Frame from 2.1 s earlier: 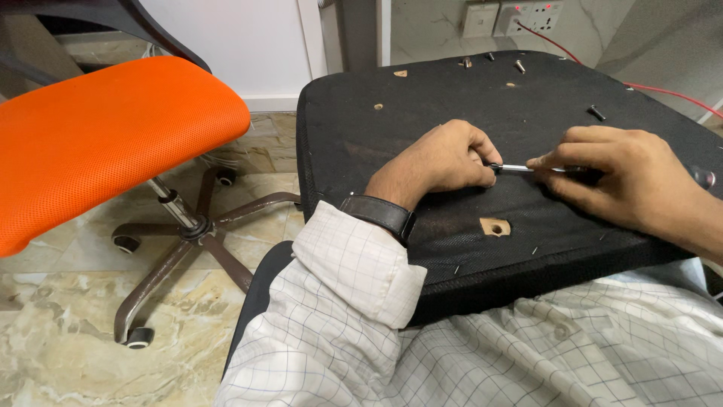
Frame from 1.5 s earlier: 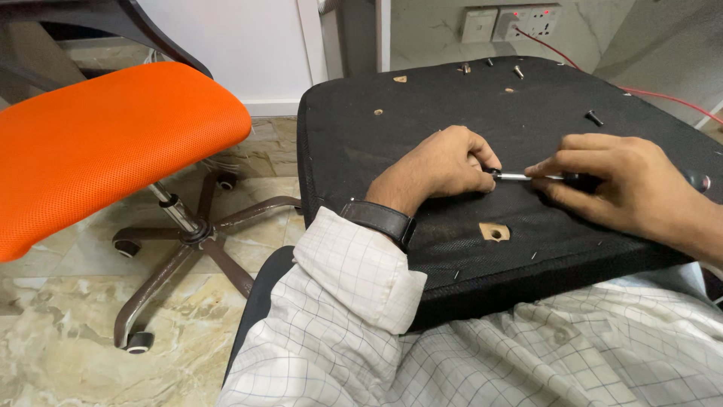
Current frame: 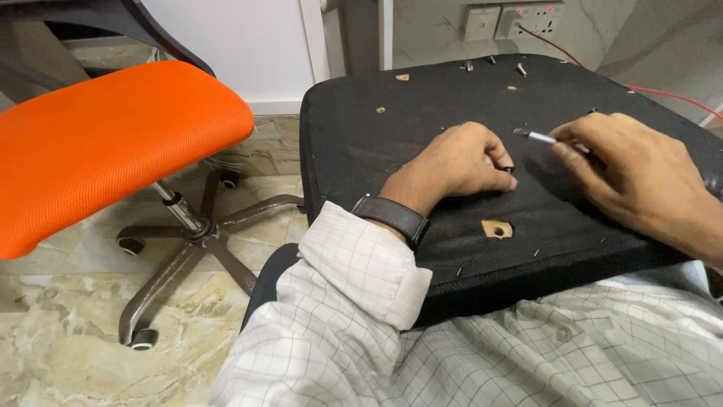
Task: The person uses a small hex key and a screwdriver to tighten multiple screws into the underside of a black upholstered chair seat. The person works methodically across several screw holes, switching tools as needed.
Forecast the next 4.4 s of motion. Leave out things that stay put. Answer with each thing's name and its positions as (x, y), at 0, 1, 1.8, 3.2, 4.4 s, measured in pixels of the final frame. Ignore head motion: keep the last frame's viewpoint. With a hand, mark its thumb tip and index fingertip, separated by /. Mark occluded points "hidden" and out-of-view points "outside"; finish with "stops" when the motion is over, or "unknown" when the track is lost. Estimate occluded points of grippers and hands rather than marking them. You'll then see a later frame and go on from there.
screwdriver with silver shaft and dark handle: (585, 150) (637, 110) (636, 117) (651, 119) (590, 152)
black screw: (506, 170) (591, 134) stops
silver screw: (521, 69) (521, 69) hidden hidden (464, 167)
left hand: (510, 188)/(503, 173) (533, 80)/(516, 43) (513, 65)/(503, 64) (507, 82)/(494, 64) (467, 176)/(463, 166)
right hand: (563, 156)/(564, 139) (617, 113)/(618, 105) (621, 121)/(620, 112) (632, 122)/(632, 116) (550, 161)/(537, 132)

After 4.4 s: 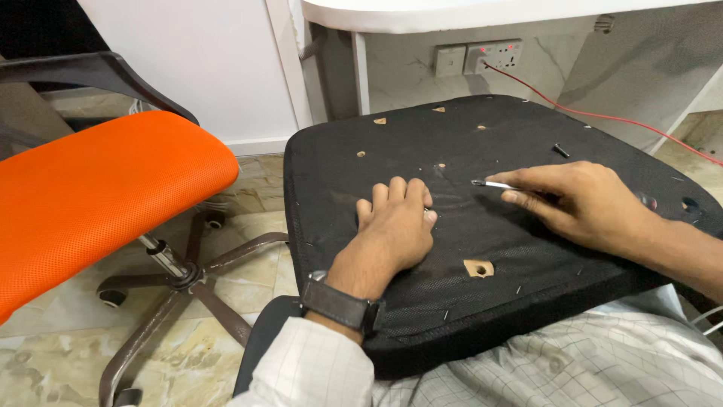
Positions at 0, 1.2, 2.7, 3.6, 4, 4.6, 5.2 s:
screwdriver with silver shaft and dark handle: (540, 193) (548, 195) (540, 208) (538, 225) (537, 218) (541, 222) (541, 225)
silver screw: (427, 210) (408, 209) (471, 227) stops
left hand: (432, 218)/(428, 208) (409, 231)/(408, 204) (473, 239)/(473, 215) (484, 247)/(483, 219) (483, 249)/(480, 222) (489, 249)/(487, 221) (483, 245)/(479, 218)
right hand: (505, 202)/(492, 175) (529, 206)/(537, 191) (547, 224)/(514, 200) (530, 241)/(497, 225) (528, 233)/(512, 218) (531, 237)/(510, 222) (527, 239)/(504, 226)

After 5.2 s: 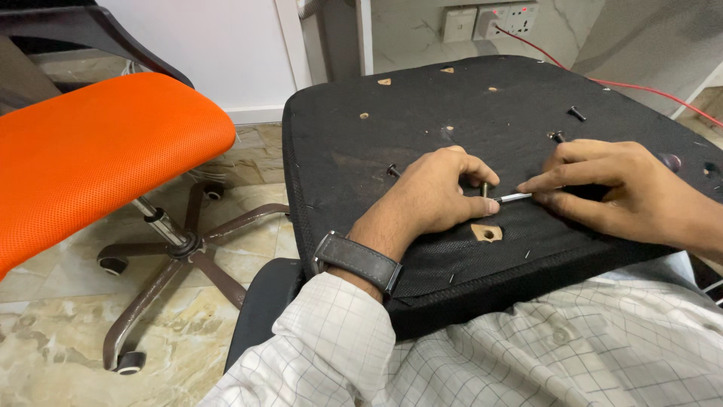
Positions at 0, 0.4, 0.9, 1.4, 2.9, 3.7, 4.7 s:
left hand: (496, 212)/(493, 184) (478, 204)/(494, 184) (477, 205)/(497, 182) (485, 208)/(497, 185) (493, 216)/(495, 186) stops
right hand: (543, 207)/(519, 193) (537, 201)/(523, 182) (539, 199)/(527, 180) (535, 201)/(523, 183) (538, 204)/(525, 185) (536, 213)/(517, 193) (545, 211)/(532, 202)

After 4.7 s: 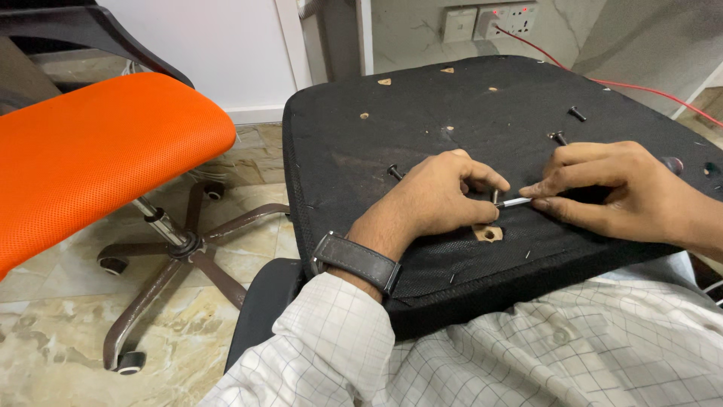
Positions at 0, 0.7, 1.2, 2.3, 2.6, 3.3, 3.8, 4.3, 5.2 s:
screwdriver with silver shaft and dark handle: (561, 194) (560, 190) (562, 192) (608, 142) (648, 115) (618, 150) (595, 169) (590, 181) (577, 188)
black screw: (394, 172) (394, 172) (394, 172) (394, 172) (394, 172) hidden hidden (435, 170) (446, 199)
left hand: (491, 221)/(504, 189) (493, 216)/(503, 189) (494, 218)/(503, 189) (488, 208)/(494, 182) (556, 183)/(567, 158) (457, 199)/(458, 159) (468, 220)/(452, 186) (461, 206)/(454, 163) (436, 204)/(465, 186)
right hand: (544, 211)/(532, 202) (540, 206)/(537, 197) (541, 208)/(534, 199) (594, 159)/(595, 140) (638, 128)/(652, 107) (592, 157)/(606, 141) (579, 181)/(588, 159) (572, 196)/(582, 171) (559, 205)/(569, 187)

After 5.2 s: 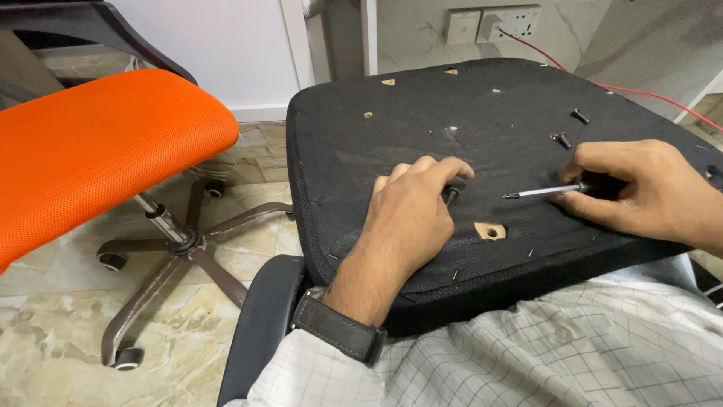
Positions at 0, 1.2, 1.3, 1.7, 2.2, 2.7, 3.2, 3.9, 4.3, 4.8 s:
screwdriver with silver shaft and dark handle: (581, 187) (582, 184) (582, 185) (579, 185) (576, 183) (571, 186) (563, 178) (565, 179) stops
black screw: (451, 194) (471, 196) (475, 198) (501, 194) (504, 196) (498, 188) (489, 180) (490, 181) (491, 180) (498, 179)
left hand: (440, 200)/(469, 182) (446, 197)/(458, 194) (457, 189)/(469, 187) (500, 177)/(502, 178) (491, 195)/(508, 191) (516, 207)/(505, 194) (503, 205)/(516, 177) (502, 203)/(514, 178) (503, 204)/(513, 178) (505, 206)/(508, 171)
right hand: (562, 203)/(572, 185) (561, 200)/(569, 181) (561, 199)/(572, 179) (566, 200)/(570, 183) (562, 198)/(568, 183) (555, 198)/(552, 181) (560, 190)/(553, 178) (556, 194)/(549, 182) (553, 191)/(557, 179) (551, 194)/(558, 183)

